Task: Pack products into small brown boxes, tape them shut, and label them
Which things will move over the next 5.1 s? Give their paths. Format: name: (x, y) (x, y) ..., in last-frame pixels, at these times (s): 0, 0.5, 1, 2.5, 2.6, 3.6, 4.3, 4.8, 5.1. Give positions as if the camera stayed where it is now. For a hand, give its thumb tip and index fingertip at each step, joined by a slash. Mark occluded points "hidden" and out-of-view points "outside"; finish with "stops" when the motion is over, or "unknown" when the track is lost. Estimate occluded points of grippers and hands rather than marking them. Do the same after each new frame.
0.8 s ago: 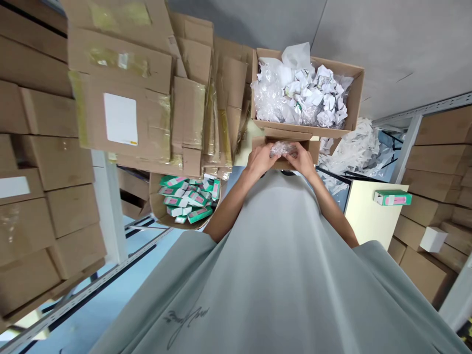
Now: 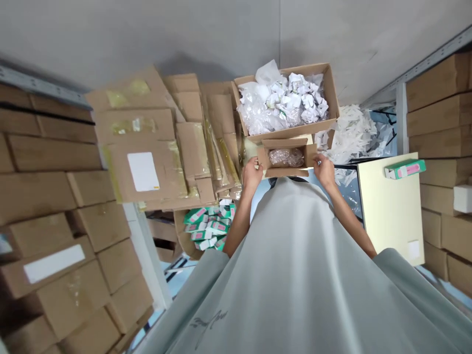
small brown cardboard box: (286, 158) (352, 190) (406, 215) (450, 217) (460, 220) (400, 208) (400, 208) (400, 208) (405, 210)
green and pink product box: (405, 169) (405, 169) (405, 169) (427, 169) (440, 177) (401, 211) (396, 209) (399, 209) (404, 210)
clear bubble wrap piece: (286, 157) (352, 189) (409, 216) (444, 216) (444, 216) hidden hidden hidden hidden
left hand: (263, 166)/(260, 157) (328, 176)/(331, 171) (391, 196)/(391, 192) (412, 176)/(416, 166) (419, 181)/(429, 170) (396, 201)/(402, 202) (394, 200)/(393, 201) unknown
right hand: (314, 162)/(310, 160) (370, 214)/(367, 210) (411, 237)/(404, 233) (458, 231)/(450, 227) (468, 233)/(465, 229) (400, 223)/(404, 217) (398, 222)/(398, 216) (398, 218)/(391, 214) (410, 229)/(413, 230)

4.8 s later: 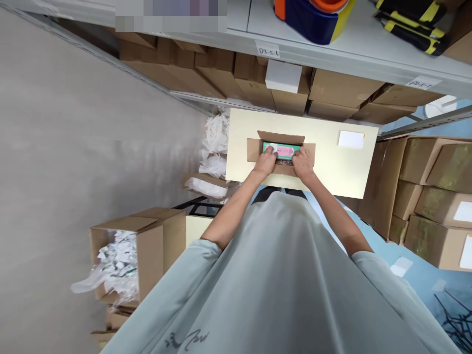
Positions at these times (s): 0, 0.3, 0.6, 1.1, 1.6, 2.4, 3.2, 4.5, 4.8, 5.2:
small brown cardboard box: (281, 152) (281, 151) (271, 158) (180, 242) (157, 287) (119, 328) stops
green and pink product box: (282, 151) (281, 151) (270, 159) (181, 242) (158, 283) (122, 318) (122, 318) hidden hidden hidden
clear bubble wrap piece: (120, 289) (120, 289) (120, 289) (120, 289) (120, 289) (120, 289) (104, 305) (165, 272) (174, 262) (172, 267)
right hand: (291, 160)/(289, 159) (306, 154)/(314, 146) (300, 157)/(304, 151) (200, 216)/(207, 209) (163, 252)/(168, 246) (108, 307)/(117, 300) (98, 310)/(102, 304) (161, 277)/(165, 277) (172, 266)/(179, 261) (172, 270)/(166, 267)

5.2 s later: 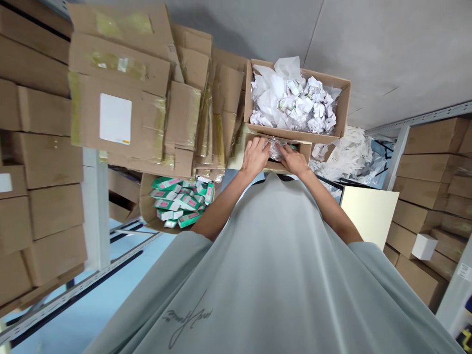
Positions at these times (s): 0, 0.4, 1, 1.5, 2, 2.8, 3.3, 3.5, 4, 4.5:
small brown cardboard box: (277, 157) (277, 157) (277, 157) (277, 154) (288, 169) (357, 242) (361, 247) (358, 244) stops
clear bubble wrap piece: (275, 150) (274, 152) (274, 152) (276, 152) (287, 166) (362, 244) (371, 256) (371, 256) (362, 246) (363, 246)
left hand: (269, 152)/(274, 145) (267, 151)/(275, 146) (271, 153)/(273, 155) (251, 148)/(249, 140) (258, 161)/(260, 162) (357, 224)/(354, 223) (373, 237)/(373, 235) (370, 247)/(373, 247) (363, 241)/(362, 240) (360, 237)/(360, 239)
right hand: (281, 158)/(277, 145) (281, 157)/(277, 144) (283, 157)/(276, 146) (304, 156)/(310, 152) (315, 180)/(312, 183) (363, 265)/(356, 263) (367, 277)/(363, 270) (368, 262)/(368, 253) (356, 249)/(364, 243) (363, 251)/(371, 246)

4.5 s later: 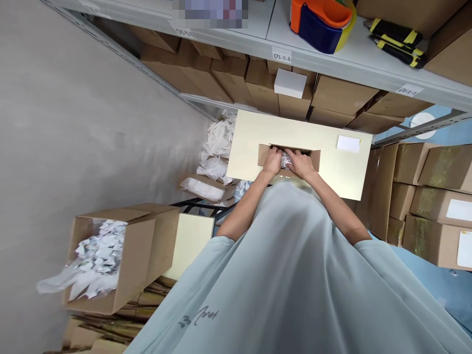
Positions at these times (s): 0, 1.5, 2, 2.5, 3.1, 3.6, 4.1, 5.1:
small brown cardboard box: (288, 161) (292, 159) (289, 158) (287, 154) (281, 142) (269, 134) stops
orange and blue tape dispenser: (322, 23) (322, 23) (322, 23) (322, 23) (322, 23) (313, 21) (310, 28) (275, 112)
left hand: (279, 159)/(285, 156) (290, 162)/(285, 143) (276, 158)/(278, 159) (272, 154)/(273, 153) (267, 141)/(270, 142) (288, 40)/(295, 41) (287, 75)/(289, 69) (223, 72)/(234, 67)
right hand: (288, 163)/(287, 148) (301, 167)/(305, 156) (305, 161)/(303, 161) (305, 156)/(306, 152) (300, 149)/(300, 146) (310, 36)/(327, 12) (301, 48)/(313, 32) (250, 125)/(263, 124)

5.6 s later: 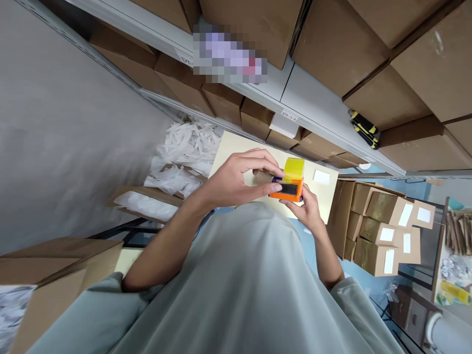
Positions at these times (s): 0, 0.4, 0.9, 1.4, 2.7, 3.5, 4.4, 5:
small brown cardboard box: (263, 177) (263, 177) (263, 177) (263, 177) (263, 177) (267, 174) (282, 181) (280, 180)
orange and blue tape dispenser: (288, 183) (290, 187) (297, 200) (289, 201) (280, 179) (280, 180) (315, 189) (314, 188)
left hand: (285, 184)/(282, 179) (286, 183)/(283, 188) (280, 219)/(288, 221) (256, 219)/(266, 228) (254, 169)/(252, 173) (261, 180)/(255, 165) (271, 192)/(266, 164) (272, 187)/(262, 164)
right hand: (279, 200)/(285, 193) (283, 203)/(288, 199) (288, 213)/(288, 203) (285, 214)/(284, 209) (276, 189)/(283, 184) (275, 188)/(281, 183) (315, 197)/(319, 196) (321, 196)/(320, 194)

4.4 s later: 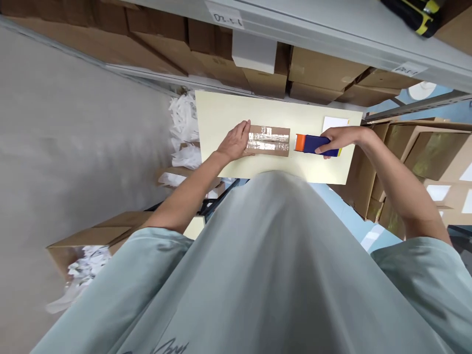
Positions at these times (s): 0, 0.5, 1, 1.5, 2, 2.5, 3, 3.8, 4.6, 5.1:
small brown cardboard box: (267, 141) (268, 140) (268, 140) (270, 140) (253, 147) (256, 145) (263, 137) (266, 140) (263, 139) (260, 141)
orange and blue tape dispenser: (316, 145) (322, 143) (311, 145) (308, 141) outside outside outside stops
left hand: (261, 157)/(250, 122) (262, 150)/(245, 121) (265, 149)/(247, 123) (268, 152)/(251, 121) (312, 87)/outside (261, 119)/(246, 86) (254, 143)/(245, 134) (249, 141)/(249, 135) (248, 141)/(250, 123) (235, 153)/(242, 153)
right hand: (310, 157)/(320, 155) (322, 154)/(325, 151) (305, 155)/(311, 149) (297, 150)/(300, 144) (291, 16)/outside outside (267, 144)/(290, 135) (286, 139)/(287, 137) (282, 140)/(284, 144) (276, 162)/(276, 156)

